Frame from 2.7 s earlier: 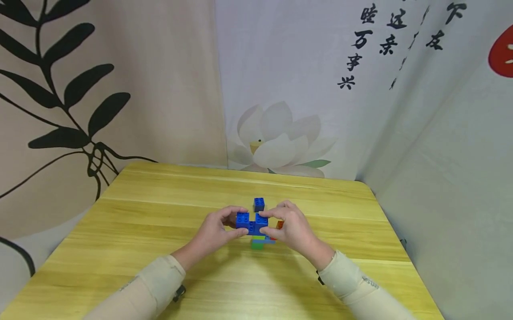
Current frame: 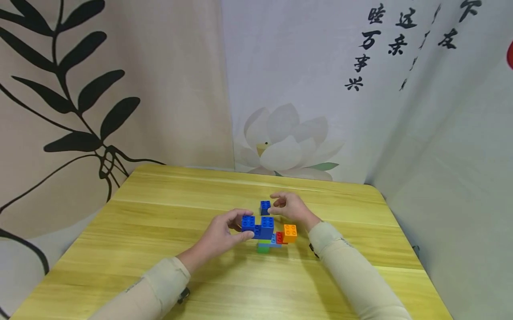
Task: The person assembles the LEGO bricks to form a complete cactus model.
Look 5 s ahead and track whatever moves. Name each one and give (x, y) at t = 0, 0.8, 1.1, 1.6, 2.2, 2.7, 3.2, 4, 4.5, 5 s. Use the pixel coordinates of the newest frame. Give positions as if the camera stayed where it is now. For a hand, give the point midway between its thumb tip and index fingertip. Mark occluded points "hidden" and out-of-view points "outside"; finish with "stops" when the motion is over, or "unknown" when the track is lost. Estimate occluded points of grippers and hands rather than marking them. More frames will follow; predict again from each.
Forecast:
blue square LEGO brick: (265, 207) (266, 208) (269, 205) (284, 188) (275, 210) (269, 214) stops
right hand: (264, 203) (261, 206) (265, 204) (280, 188) (272, 208) (265, 214) (264, 216) stops

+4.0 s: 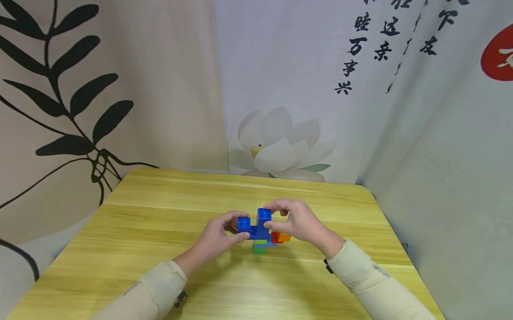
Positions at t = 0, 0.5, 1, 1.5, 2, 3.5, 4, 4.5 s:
blue square LEGO brick: (265, 216) (265, 216) (264, 216) (265, 215) (264, 215) (263, 208) (263, 200) (261, 200)
left hand: (244, 225) (245, 225) (245, 225) (243, 224) (235, 224) (236, 219) (237, 212) (235, 211)
right hand: (259, 218) (260, 218) (260, 218) (271, 215) (290, 230) (282, 229) (281, 225) (280, 226)

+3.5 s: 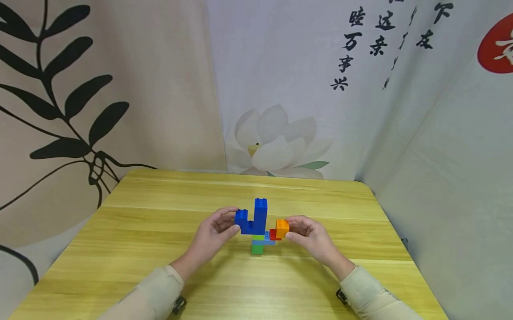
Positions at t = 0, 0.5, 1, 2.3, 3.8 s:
multicolored LEGO cactus model: (259, 233) (259, 229) (259, 229) (265, 225) (264, 223)
left hand: (234, 218) (235, 212) (233, 210) (242, 210) (243, 211)

